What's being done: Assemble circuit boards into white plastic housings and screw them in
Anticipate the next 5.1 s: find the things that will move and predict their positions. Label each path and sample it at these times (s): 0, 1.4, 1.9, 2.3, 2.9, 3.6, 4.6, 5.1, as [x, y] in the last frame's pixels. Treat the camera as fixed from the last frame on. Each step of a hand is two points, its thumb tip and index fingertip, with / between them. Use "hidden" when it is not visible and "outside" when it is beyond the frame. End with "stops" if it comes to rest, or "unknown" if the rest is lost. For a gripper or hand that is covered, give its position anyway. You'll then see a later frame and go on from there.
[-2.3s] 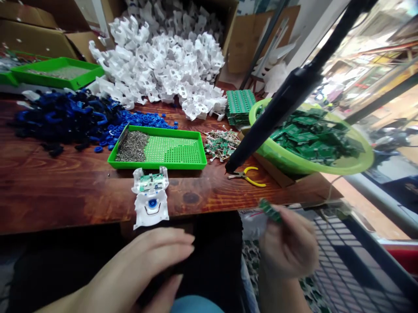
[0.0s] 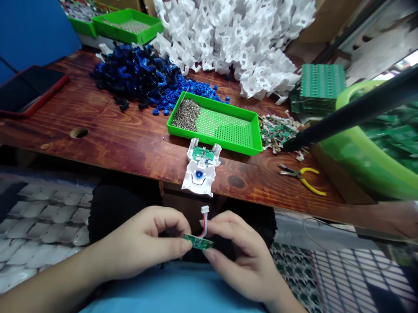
small green circuit board with ribbon wire: [199, 242] [239, 179] [211, 204] [207, 209] [207, 214] [198, 206] [188, 204] [186, 199]
black plastic bracket: [121, 103] [119, 114] [204, 211] [199, 215] [201, 222] [196, 217] [187, 212] [185, 208]
left hand: [192, 244]/[181, 253] [119, 119]/[125, 120] [186, 226]/[210, 225] [198, 214]/[200, 196] [195, 222]/[193, 198] [193, 210]/[204, 205] [187, 206]/[195, 198] [185, 198]/[190, 191]
right hand: [208, 254]/[200, 226] [242, 189]/[244, 177] [217, 213]/[220, 199] [216, 219]/[217, 208] [214, 223]/[214, 213] [206, 216]/[203, 209] [197, 224]/[197, 204] [192, 221]/[199, 197]

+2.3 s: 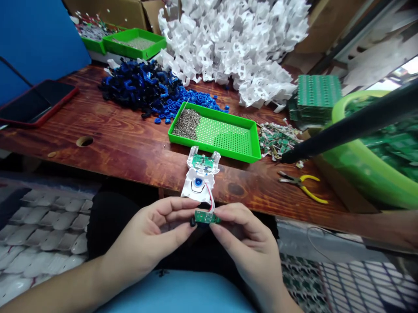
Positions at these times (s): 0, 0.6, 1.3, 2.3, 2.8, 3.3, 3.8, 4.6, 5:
small green circuit board with ribbon wire: [206, 217] [206, 223] [198, 215] [188, 212] [186, 207] [181, 204] [182, 212] [202, 170] [199, 189]
black plastic bracket: [198, 223] [200, 230] [195, 225] [188, 219] [186, 216] [183, 216] [180, 221] [197, 178] [195, 196]
left hand: [197, 222]/[199, 205] [195, 231]/[193, 206] [193, 218]/[204, 213] [187, 214]/[195, 206] [185, 206]/[190, 199] [181, 206]/[186, 200] [182, 213]/[190, 205] [175, 187]/[195, 201] [196, 205]/[204, 206]
right hand: [215, 228]/[216, 217] [214, 233]/[213, 222] [205, 225]/[203, 218] [197, 233]/[196, 212] [191, 230]/[198, 205] [183, 229]/[191, 205] [185, 232]/[192, 213] [205, 187]/[208, 172] [206, 203]/[202, 186]

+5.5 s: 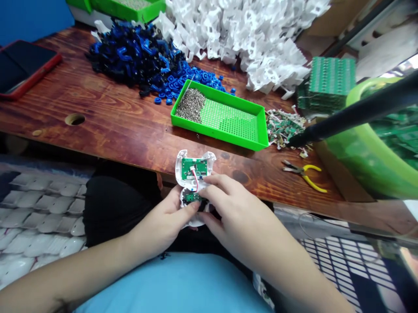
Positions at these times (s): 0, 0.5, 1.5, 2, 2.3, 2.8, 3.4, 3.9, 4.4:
white plastic housing: [194, 187] [188, 186] [194, 196] [210, 175] [219, 165] [207, 159] [205, 157] [206, 160] [207, 163]
small green circuit board with ribbon wire: [192, 197] [183, 195] [192, 206] [207, 184] [215, 175] [206, 170] [205, 167] [206, 170] [206, 173]
black plastic bracket: [198, 205] [197, 208] [195, 213] [211, 193] [220, 184] [211, 177] [210, 174] [212, 178] [212, 180]
black electric screwdriver: [362, 112] [362, 112] [362, 112] [362, 112] outside outside [297, 8] [298, 7] [301, 18]
left hand: [200, 198]/[202, 178] [192, 196]/[196, 181] [194, 205]/[198, 186] [219, 186]/[223, 182] [228, 176]/[231, 175] [216, 168]/[219, 168] [215, 164]/[217, 166] [214, 167]/[217, 164] [216, 168]/[212, 167]
right hand: [206, 208]/[197, 194] [201, 216]/[195, 192] [203, 206]/[204, 206] unknown

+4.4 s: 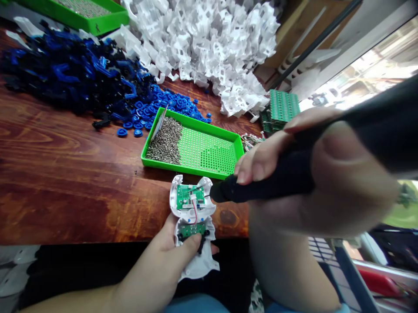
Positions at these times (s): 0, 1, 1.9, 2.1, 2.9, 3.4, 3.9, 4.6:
black plastic bracket: [201, 240] [201, 245] [199, 241] [200, 240] [194, 238] [193, 240] [195, 240] [190, 238]
black electric screwdriver: [298, 102] hidden [274, 73] [272, 75] [286, 148] hidden [290, 134] [282, 67]
left hand: [205, 229]/[197, 214] [207, 234]/[197, 212] [204, 230]/[202, 213] [203, 232]/[202, 213] [206, 238]/[201, 209] [205, 243]/[203, 210] [205, 240]/[205, 216] [201, 243]/[203, 213]

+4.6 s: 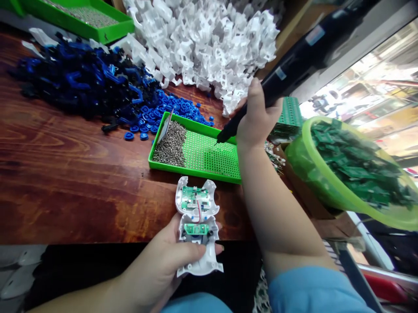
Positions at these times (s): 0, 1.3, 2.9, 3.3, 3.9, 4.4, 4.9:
white plastic housing: [197, 220] [198, 221] [207, 230] [210, 236] [214, 249] [214, 252] [190, 254]
black electric screwdriver: [284, 76] hidden hidden [283, 98] [307, 106] stops
left hand: [207, 244]/[208, 214] [212, 250]/[214, 228] [211, 247]/[213, 215] [215, 253]/[217, 222] [223, 278]/[234, 245] [219, 282]/[234, 239] [219, 270]/[227, 233]

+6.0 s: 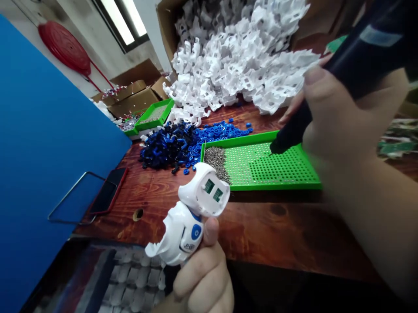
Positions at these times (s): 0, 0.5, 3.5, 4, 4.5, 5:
white plastic housing: [189, 213] [192, 214] [242, 238] [242, 240] [215, 219] [252, 163]
small green circuit board with ribbon wire: hidden hidden [250, 250] [247, 249] [220, 229] [257, 163]
black plastic bracket: hidden hidden [254, 261] [253, 261] [223, 237] hidden
left hand: [178, 232]/[216, 223] [180, 230]/[210, 233] [267, 258]/[254, 217] [265, 260]/[264, 237] [240, 232]/[239, 208] [264, 169]/[266, 162]
right hand: [310, 78]/[314, 66] [312, 78]/[326, 68] unknown

